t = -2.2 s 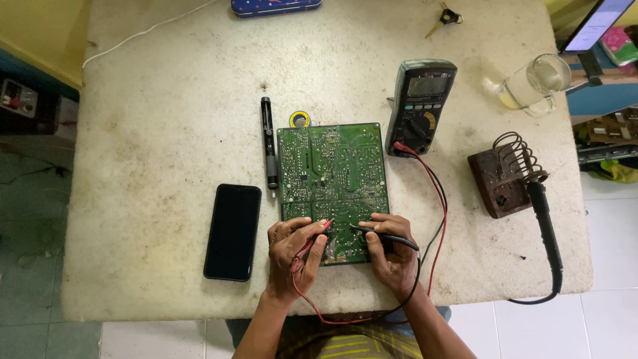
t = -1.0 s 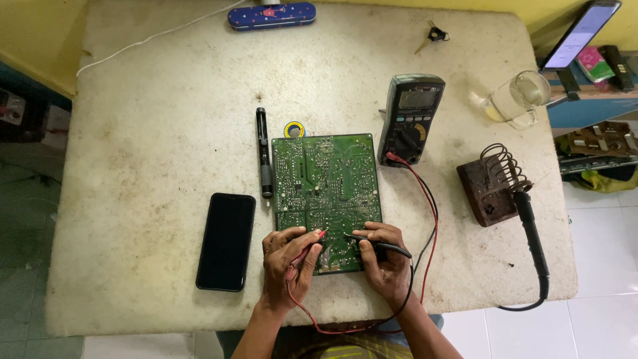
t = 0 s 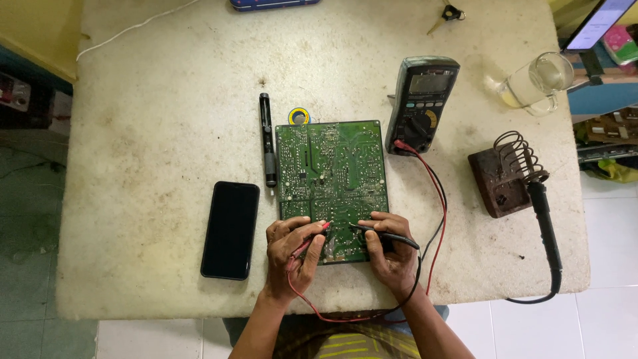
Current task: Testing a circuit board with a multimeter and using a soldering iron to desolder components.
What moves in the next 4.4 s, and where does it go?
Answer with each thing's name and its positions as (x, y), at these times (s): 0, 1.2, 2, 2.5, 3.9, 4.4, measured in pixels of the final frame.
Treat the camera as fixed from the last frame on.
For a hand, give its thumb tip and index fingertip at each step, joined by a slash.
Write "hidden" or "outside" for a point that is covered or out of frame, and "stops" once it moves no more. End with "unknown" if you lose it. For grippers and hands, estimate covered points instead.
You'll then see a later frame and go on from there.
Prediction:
green circuit board: (333, 190) (333, 190) (331, 202) (335, 247) (342, 223) (338, 218)
red multimeter probe: (309, 241) (309, 242) (288, 237) (276, 298) (268, 186) (260, 204)
black multimeter probe: (387, 235) (384, 236) (397, 237) (401, 308) (417, 292) (420, 280)
left hand: (321, 237)/(323, 228) (320, 239)/(322, 231) (297, 236)/(300, 227) (282, 294)/(289, 283) (272, 193)/(280, 189) (264, 205)/(268, 192)
right hand: (371, 232)/(376, 228) (364, 234)/(368, 227) (379, 236)/(384, 230) (380, 305)/(383, 298) (394, 282)/(402, 278) (397, 268)/(404, 261)

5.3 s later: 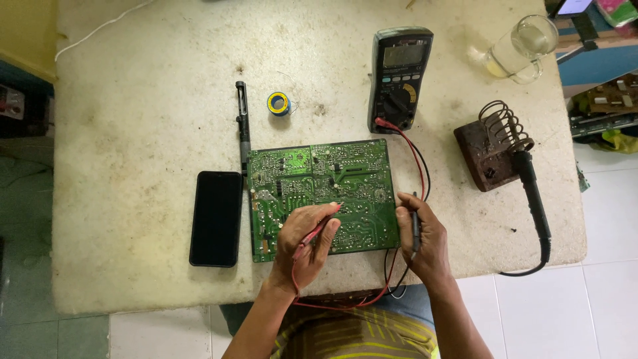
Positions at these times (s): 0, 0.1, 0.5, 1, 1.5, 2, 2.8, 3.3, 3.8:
red multimeter probe: (316, 230) (321, 231) (338, 230) (341, 230) (341, 229) (338, 231) stops
black multimeter probe: (415, 227) (422, 233) (406, 238) (401, 238) (403, 237) (402, 237) (402, 237) (402, 237) (406, 242)
left hand: (338, 222)/(339, 208) (344, 220)/(345, 209) (353, 223)/(354, 214) (355, 224)/(359, 214) (358, 224)/(362, 209) (354, 227)/(357, 210) (349, 223)/(352, 214) stops
right hand: (400, 209)/(399, 196) (410, 214)/(406, 195) (381, 222)/(390, 225) (374, 224)/(382, 227) (379, 225)/(383, 226) (378, 225)/(382, 225) (378, 225)/(382, 227) (379, 225)/(385, 225) (377, 229)/(386, 232)

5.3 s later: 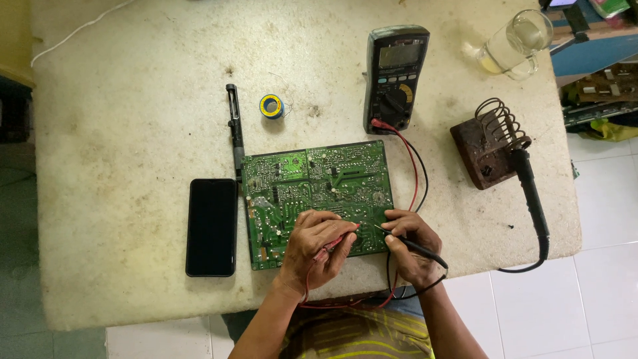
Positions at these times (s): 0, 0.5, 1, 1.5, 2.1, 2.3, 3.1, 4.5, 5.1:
black multimeter probe: (415, 246) (419, 261) (417, 257) (418, 257) (416, 258) (417, 258) (420, 261) (414, 262) (413, 261)
right hand: (387, 235)/(393, 236) (390, 251)/(397, 252) (387, 248)/(395, 248) (392, 247)/(395, 248) (391, 248)/(396, 248) (390, 249)/(395, 250) (393, 255)/(396, 254) (387, 258)/(392, 257) (386, 258)/(390, 257)

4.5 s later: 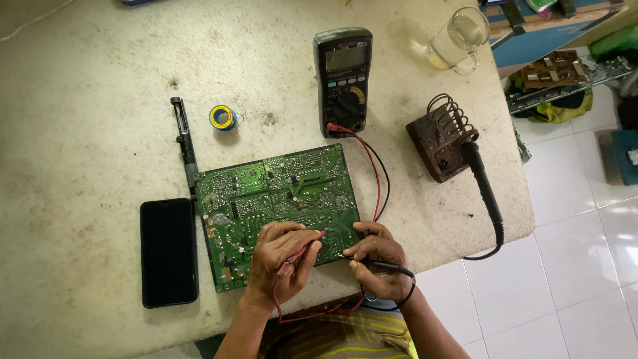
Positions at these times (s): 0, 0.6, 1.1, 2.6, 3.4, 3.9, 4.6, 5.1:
black multimeter probe: (380, 264) (379, 263) (381, 265) (381, 218) stops
right hand: (353, 263)/(358, 261) (353, 263)/(356, 262) (352, 263)/(356, 261) (362, 198)/(363, 198) (364, 204)/(361, 199) (367, 205)/(364, 203) (364, 203)/(361, 201) (361, 203)/(359, 201)

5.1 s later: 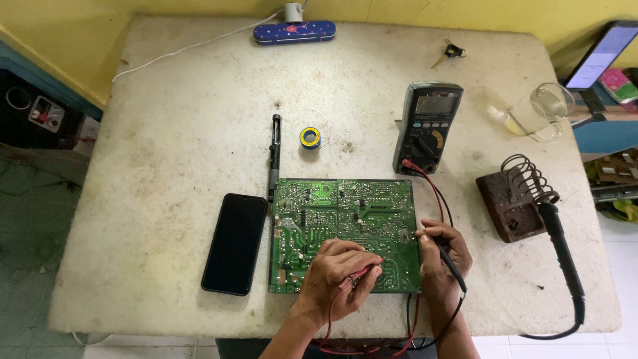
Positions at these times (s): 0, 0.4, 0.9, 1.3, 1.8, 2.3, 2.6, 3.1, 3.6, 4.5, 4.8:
red multimeter probe: (359, 274) (361, 273) (364, 275) (365, 272) (367, 271) (367, 271) (366, 271) (363, 273) (356, 267) (353, 243) (355, 243)
black multimeter probe: (448, 261) (449, 262) (451, 261) (453, 259) (454, 259) (456, 253) (457, 258) (455, 260) (453, 261) (412, 247) (407, 245)
left hand: (378, 268)/(380, 262) (380, 268)/(381, 262) (383, 270)/(384, 263) (384, 267)/(386, 261) (387, 268)/(388, 261) (385, 267)/(387, 261) (385, 267)/(386, 261) (383, 267)/(384, 260) (373, 260)/(377, 251) (370, 233)/(370, 227) (371, 234)/(371, 227)
right hand: (427, 237)/(426, 234) (428, 238)/(426, 235) (431, 238)/(428, 235) (433, 234)/(432, 232) (435, 235)/(433, 233) (440, 235)/(452, 227) (436, 243)/(443, 231) (433, 243)/(439, 233) (429, 237)/(436, 236) (387, 236)/(389, 225) (383, 234)/(384, 224)

